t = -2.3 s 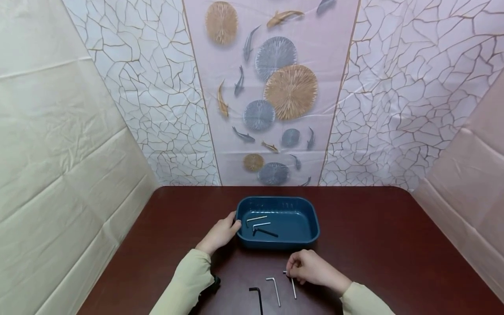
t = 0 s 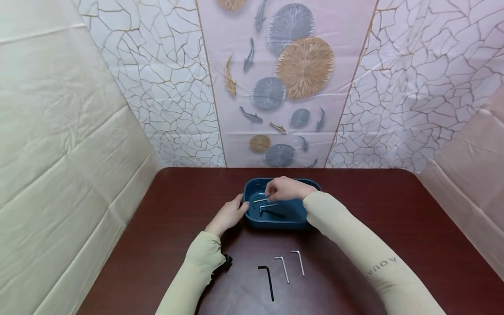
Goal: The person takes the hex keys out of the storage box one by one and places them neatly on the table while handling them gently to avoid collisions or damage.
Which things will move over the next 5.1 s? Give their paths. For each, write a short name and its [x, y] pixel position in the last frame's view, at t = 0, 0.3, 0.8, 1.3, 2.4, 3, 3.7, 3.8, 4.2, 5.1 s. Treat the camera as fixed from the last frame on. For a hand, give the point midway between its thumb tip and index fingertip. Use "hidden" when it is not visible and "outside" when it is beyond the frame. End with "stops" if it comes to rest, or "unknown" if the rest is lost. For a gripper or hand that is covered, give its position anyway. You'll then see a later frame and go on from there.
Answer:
silver hex key: [267, 206] [267, 206] [263, 208] [264, 210] [273, 200] [299, 201] [320, 218] [321, 222] [323, 234] [317, 250]
right hand: [272, 198] [271, 203] [269, 209] [270, 211] [273, 199] [295, 193] [318, 208] [319, 211] [320, 222] [315, 239]

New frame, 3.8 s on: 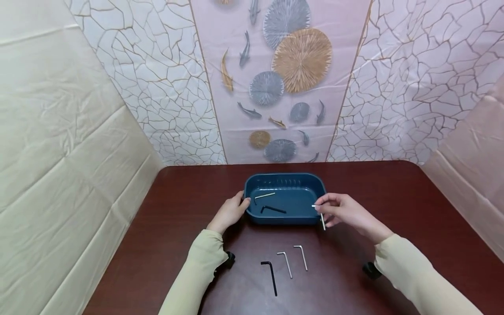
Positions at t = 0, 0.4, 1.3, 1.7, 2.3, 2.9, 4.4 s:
silver hex key: [322, 217] [324, 229] [318, 246] stops
right hand: [320, 206] [321, 217] [317, 234] [316, 235] [317, 236] [317, 233] [288, 193]

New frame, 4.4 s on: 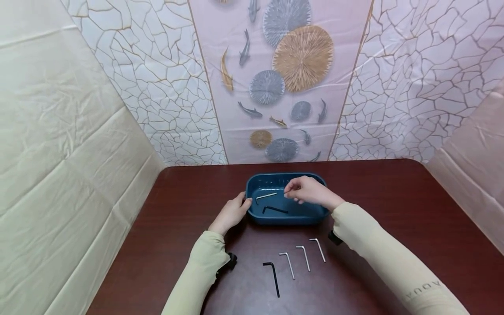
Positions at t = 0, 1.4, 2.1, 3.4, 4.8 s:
gold hex key: [265, 196] [259, 196] [268, 202] [295, 186] [340, 229]
right hand: [290, 194] [261, 198] [264, 200] [291, 176] [336, 216]

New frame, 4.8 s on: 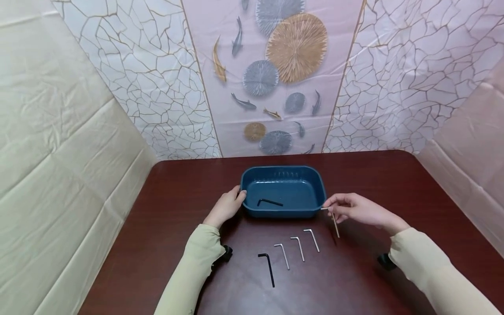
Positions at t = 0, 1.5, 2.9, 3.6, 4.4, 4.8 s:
gold hex key: [334, 220] [329, 234] stops
right hand: [330, 208] [327, 220] [332, 188] [276, 192] [262, 202] [268, 203]

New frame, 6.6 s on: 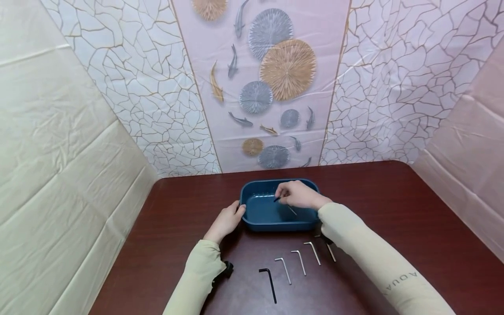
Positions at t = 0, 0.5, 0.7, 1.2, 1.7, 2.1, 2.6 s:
black hex key: [288, 207] [323, 186] [338, 189] [343, 211] [336, 224] [335, 230] [336, 231]
right hand: [282, 198] [318, 176] [334, 179] [342, 202] [334, 217] [335, 220] [333, 221]

